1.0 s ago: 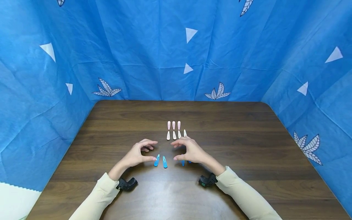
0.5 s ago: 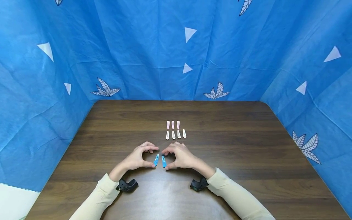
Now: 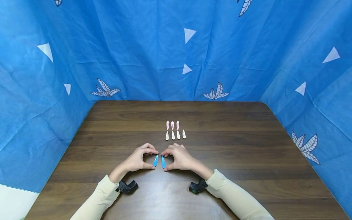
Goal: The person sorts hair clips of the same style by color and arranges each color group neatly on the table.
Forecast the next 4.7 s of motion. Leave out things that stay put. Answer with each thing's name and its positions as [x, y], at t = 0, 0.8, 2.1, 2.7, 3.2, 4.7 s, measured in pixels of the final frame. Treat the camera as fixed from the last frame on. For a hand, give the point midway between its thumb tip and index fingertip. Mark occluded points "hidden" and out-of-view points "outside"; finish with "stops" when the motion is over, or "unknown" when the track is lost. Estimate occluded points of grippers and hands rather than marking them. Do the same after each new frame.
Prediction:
blue snap hair clip: [156, 161] [156, 161] [166, 148] stops
blue snap hair clip: [163, 163] [164, 163] [174, 148] stops
left hand: [156, 163] [157, 163] [167, 149] stops
right hand: [162, 164] [161, 165] [172, 149] [171, 151] [172, 149] [179, 163]

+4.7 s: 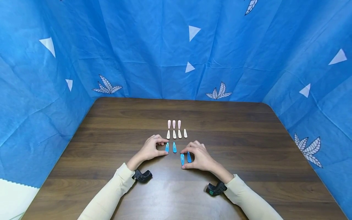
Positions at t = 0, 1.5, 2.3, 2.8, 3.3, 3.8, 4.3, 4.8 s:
blue snap hair clip: [183, 159] [181, 146] stops
right hand: [180, 162] [179, 148] [179, 148] [180, 148] [187, 154] [187, 159] stops

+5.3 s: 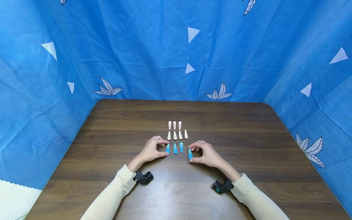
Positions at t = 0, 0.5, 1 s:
blue snap hair clip: [190, 155] [189, 145] [188, 147]
right hand: [189, 156] [188, 146] [186, 148]

